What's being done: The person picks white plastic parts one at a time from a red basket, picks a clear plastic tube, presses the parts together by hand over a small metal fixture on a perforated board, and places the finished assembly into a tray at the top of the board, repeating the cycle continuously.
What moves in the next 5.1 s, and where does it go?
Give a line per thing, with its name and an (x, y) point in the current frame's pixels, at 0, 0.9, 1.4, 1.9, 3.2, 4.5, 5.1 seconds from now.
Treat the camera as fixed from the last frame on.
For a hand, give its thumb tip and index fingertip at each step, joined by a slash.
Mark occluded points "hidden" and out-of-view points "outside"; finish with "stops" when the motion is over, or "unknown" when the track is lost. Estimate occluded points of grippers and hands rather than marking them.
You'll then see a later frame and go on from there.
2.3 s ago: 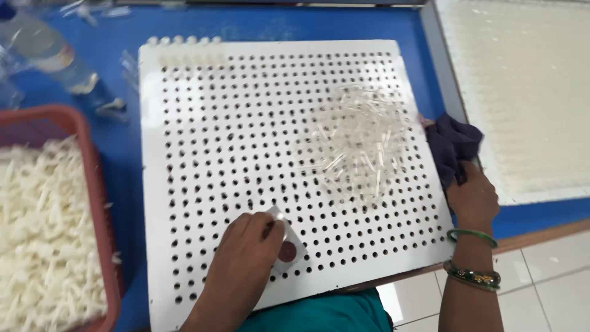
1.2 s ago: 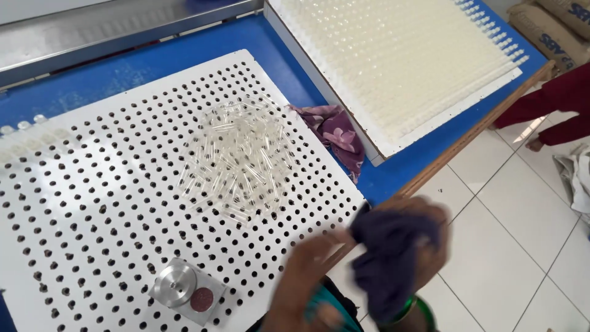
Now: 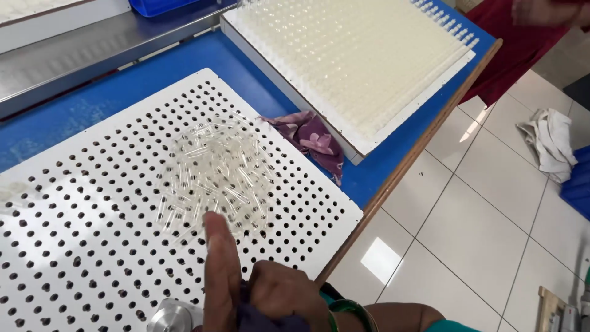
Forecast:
dark purple cloth: (267, 315) (328, 177) (339, 176) stops
clear plastic tube: hidden hidden hidden (247, 237) (220, 296) (192, 301) (31, 147)
white plastic nozzle part: hidden hidden hidden hidden outside outside (47, 158)
right hand: (298, 246)/(291, 232) (311, 175)/(320, 157) (286, 246)/(287, 226) (251, 241)/(246, 226) (227, 311)/(227, 282) (194, 292)/(193, 286) (44, 155)/(22, 131)

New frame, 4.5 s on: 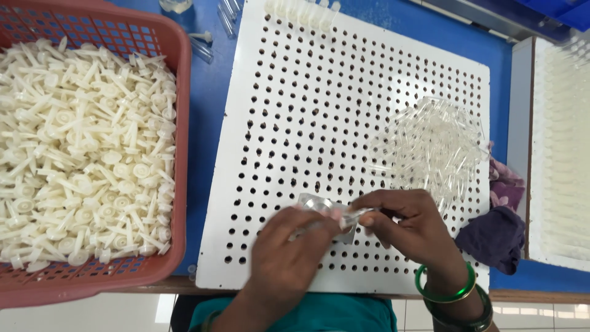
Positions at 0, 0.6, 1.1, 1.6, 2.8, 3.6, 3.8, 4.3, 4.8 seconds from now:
clear plastic tube: (360, 215) (342, 20) (350, 20) stops
white plastic nozzle part: (336, 219) (336, 36) (343, 34) stops
clear plastic tube: hidden hidden hidden (355, 232) (366, 228) (365, 19) (362, 24) stops
white plastic nozzle part: hidden hidden hidden (25, 198) (351, 232) (353, 32) (353, 37) stops
clear plastic tube: hidden hidden hidden hidden hidden hidden hidden (369, 211) (365, 237)
left hand: (324, 238)/(334, 218) (149, 196)/(139, 176) (133, 182)/(123, 175) outside/(12, 189) (342, 243)/(351, 224) (136, 194)/(129, 172) (130, 192)/(121, 169) (99, 183)/(96, 182) (298, 236)/(303, 222)
right hand: (369, 211)/(360, 205) (339, 33)/(347, 8) (387, 132)/(387, 127) (372, 247)/(356, 230) (381, 227)/(363, 222) (358, 23)/(366, 9) (376, 73)/(381, 65) (372, 217)/(371, 199) (364, 246)/(366, 229)

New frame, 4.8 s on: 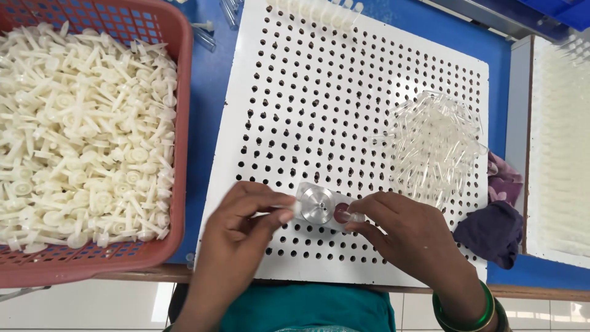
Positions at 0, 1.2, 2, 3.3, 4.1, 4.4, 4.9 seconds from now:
clear plastic tube: (351, 217) (386, 31) (370, 14) stops
white plastic nozzle part: (289, 208) (368, 34) (361, 27) stops
clear plastic tube: hidden hidden hidden (367, 224) (391, 79) (386, 4) (379, 21)
white plastic nozzle part: hidden hidden hidden (336, 230) (370, 81) (375, 18) (370, 33)
left hand: (285, 214)/(291, 202) (142, 161)/(107, 142) (116, 183)/(109, 166) (328, 235)/(324, 191) (192, 168)/(155, 142) (134, 169)/(121, 144) (129, 166)/(115, 157)
right hand: (351, 227)/(352, 210) (374, 43)/(382, 28) (385, 47)/(391, 33) (386, 232)/(382, 217) (392, 95)/(388, 79) (383, 18)/outside (393, 137)/(409, 132)

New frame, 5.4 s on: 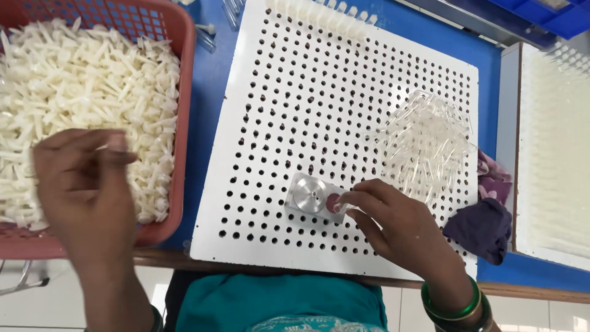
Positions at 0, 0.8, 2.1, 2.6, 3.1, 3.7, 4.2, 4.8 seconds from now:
clear plastic tube: (344, 205) (356, 212) (397, 35) (382, 33) stops
white plastic nozzle part: (111, 144) (310, 211) (380, 37) (373, 45) stops
clear plastic tube: hidden hidden hidden hidden (345, 212) (362, 206) (355, 203) (386, 36)
white plastic nozzle part: hidden hidden hidden hidden (105, 154) (340, 209) (340, 208) (378, 49)
left hand: (123, 142)/(121, 141) (305, 214)/(299, 174) (143, 171)/(142, 147) (126, 149)/(125, 135) (121, 147)/(111, 144) (333, 217)/(336, 210) (338, 215)/(341, 203) (143, 179)/(137, 158)
right hand: (352, 218)/(345, 200) (358, 223)/(359, 207) (395, 53)/(398, 39) (422, 120)/(417, 111) (351, 223)/(346, 207) (375, 211)/(360, 199) (371, 193)/(351, 198) (384, 47)/(396, 27)

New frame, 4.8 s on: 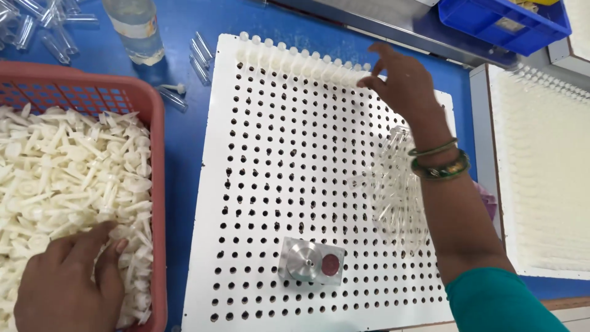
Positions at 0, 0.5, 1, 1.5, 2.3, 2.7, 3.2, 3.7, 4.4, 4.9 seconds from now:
clear plastic tube: hidden hidden (344, 274) (342, 272) (357, 265) (378, 159) (389, 62) (384, 80) stops
white plastic nozzle part: hidden hidden (49, 243) (262, 276) (344, 273) (361, 159) (372, 74) (374, 90) stops
left hand: (116, 251)/(107, 228) (122, 245)/(116, 226) (78, 261)/(38, 272) (255, 286)/(229, 243) (331, 301)/(337, 268) (226, 271)/(201, 250) (98, 243)/(94, 226) (99, 245)/(104, 220) (172, 188)/(171, 182) unknown
right hand: (364, 81)/(374, 60) (399, 140)/(397, 133) (350, 288)/(345, 272) (344, 290)/(344, 271) (371, 266)/(357, 258) (383, 176)/(381, 165) (384, 62)/(385, 59) (407, 104)/(418, 87) (425, 310)/(415, 305) outside/(414, 329)

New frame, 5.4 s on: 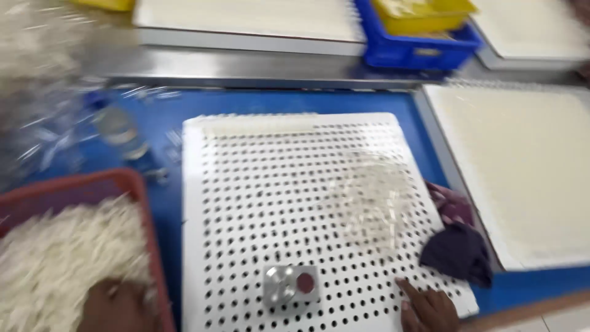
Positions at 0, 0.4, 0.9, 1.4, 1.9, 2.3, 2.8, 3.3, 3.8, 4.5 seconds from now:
clear plastic tube: hidden hidden (328, 172) (305, 275) (309, 282) (312, 282) (321, 281) (311, 287) (309, 115) (299, 117)
white plastic nozzle part: hidden hidden hidden hidden hidden (150, 331) (300, 303) (298, 297) (297, 124) (297, 128)
left hand: (141, 298)/(139, 288) (147, 315)/(145, 301) (146, 317)/(142, 302) (136, 316)/(139, 297) outside/(127, 323) outside/(123, 326) (290, 311)/(290, 303) (289, 317)/(286, 306) outside outside
right hand: (408, 299)/(403, 283) (420, 296)/(408, 275) (322, 180)/(328, 167) (315, 277)/(299, 265) (311, 296)/(308, 274) (314, 296)/(314, 275) (327, 288)/(320, 271) (312, 273)/(306, 283) (303, 120)/(307, 110) (327, 176)/(323, 174)

